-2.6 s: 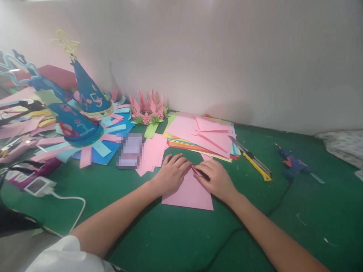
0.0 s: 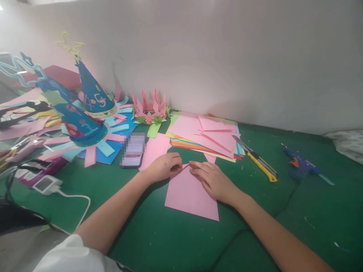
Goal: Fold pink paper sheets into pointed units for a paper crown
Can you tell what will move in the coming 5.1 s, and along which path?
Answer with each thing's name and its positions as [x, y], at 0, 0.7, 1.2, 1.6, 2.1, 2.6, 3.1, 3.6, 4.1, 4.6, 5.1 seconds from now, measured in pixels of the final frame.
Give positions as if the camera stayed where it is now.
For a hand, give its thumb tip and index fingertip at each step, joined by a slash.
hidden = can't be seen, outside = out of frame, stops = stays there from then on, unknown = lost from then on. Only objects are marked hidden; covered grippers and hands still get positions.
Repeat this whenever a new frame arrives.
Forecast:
left hand: [178, 167]/[181, 170] [179, 170]/[182, 175] [178, 170]/[180, 175] [177, 170]/[180, 175] [177, 171]/[179, 176] [174, 172]/[180, 176] [179, 171]/[182, 175] [171, 170]/[172, 176] [184, 169]/[182, 170] [183, 170]/[174, 168] [182, 169]/[180, 171]

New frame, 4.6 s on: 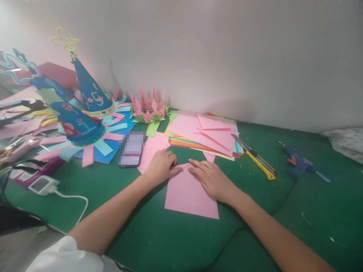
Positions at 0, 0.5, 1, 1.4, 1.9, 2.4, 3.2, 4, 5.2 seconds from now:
pink paper sheet with folded corners: [191, 190] [191, 191] [192, 192] [191, 192] [192, 191] [191, 191] [192, 176] [185, 176] [188, 177]
left hand: [182, 168]/[173, 167] [181, 168]/[179, 170] [188, 173]/[192, 175] [186, 172]/[192, 164] [185, 175]/[189, 169] [188, 173]/[175, 182] [185, 175]/[185, 179] [189, 198]/[196, 191] [194, 200]/[200, 191]
right hand: [198, 175]/[188, 171] [199, 175]/[188, 171] [199, 173]/[192, 167] [199, 173]/[193, 169] [200, 172]/[194, 165] [191, 179]/[191, 173] [189, 197]/[184, 202] [210, 167]/[201, 166] [205, 166]/[204, 162]

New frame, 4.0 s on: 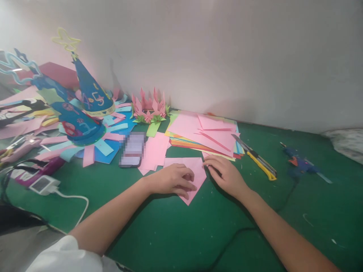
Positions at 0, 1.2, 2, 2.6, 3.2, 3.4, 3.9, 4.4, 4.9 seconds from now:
left hand: [190, 199]/[196, 192] [195, 201]/[201, 191] [196, 196]/[190, 166] [188, 177]/[192, 165] [186, 175]/[191, 166] [186, 175]/[192, 167] [186, 175]/[191, 165] [186, 175]/[190, 170] [185, 174]/[187, 169]
right hand: [211, 168]/[202, 167] [206, 166]/[205, 163] [197, 177]/[193, 177] [196, 178]/[191, 177] [195, 188]/[190, 179] stops

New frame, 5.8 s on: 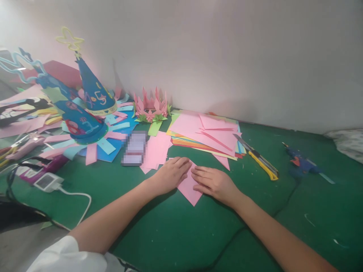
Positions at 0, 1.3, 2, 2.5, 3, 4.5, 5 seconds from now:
left hand: [188, 174]/[192, 167] [188, 173]/[192, 167] [189, 173]/[192, 169] [189, 173]/[192, 169] [189, 173]/[192, 168] [189, 174]/[187, 162] [180, 159]/[181, 153]
right hand: [195, 187]/[190, 177] [195, 187]/[190, 178] [205, 168]/[196, 162] [200, 170]/[192, 164] [200, 170]/[195, 167] [201, 177]/[193, 171] [196, 179]/[192, 171]

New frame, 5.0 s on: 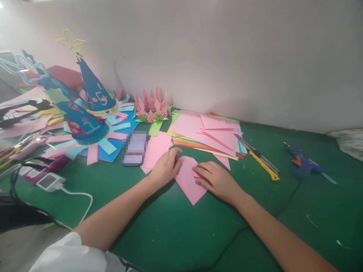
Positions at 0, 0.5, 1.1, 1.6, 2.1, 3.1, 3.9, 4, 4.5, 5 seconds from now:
left hand: [180, 159]/[181, 153] [190, 172]/[191, 173] [194, 178]/[192, 173] [191, 175]/[192, 172] [192, 176]/[192, 179] [193, 180]/[193, 181] [192, 178]/[192, 178] [191, 177]/[192, 177] [181, 170]/[194, 175] [176, 172]/[194, 176]

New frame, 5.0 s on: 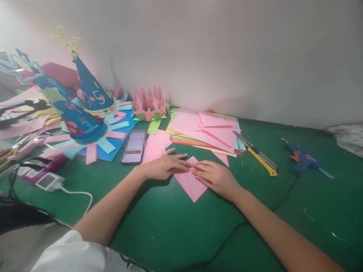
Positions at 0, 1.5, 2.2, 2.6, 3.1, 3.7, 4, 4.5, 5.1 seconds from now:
left hand: [175, 169]/[193, 173] [177, 167]/[188, 169] [182, 163]/[192, 160] [186, 162]/[194, 158] [175, 169]/[188, 163] [173, 171]/[186, 166] [171, 170]/[186, 166] [189, 173]/[192, 169] [194, 173]/[192, 173]
right hand: [198, 176]/[190, 172] [197, 175]/[191, 173] [198, 175]/[191, 173] [198, 176]/[190, 173] [197, 176]/[190, 174] [198, 176]/[190, 173] [198, 175]/[190, 173] [196, 179]/[191, 167] [206, 162]/[203, 159]

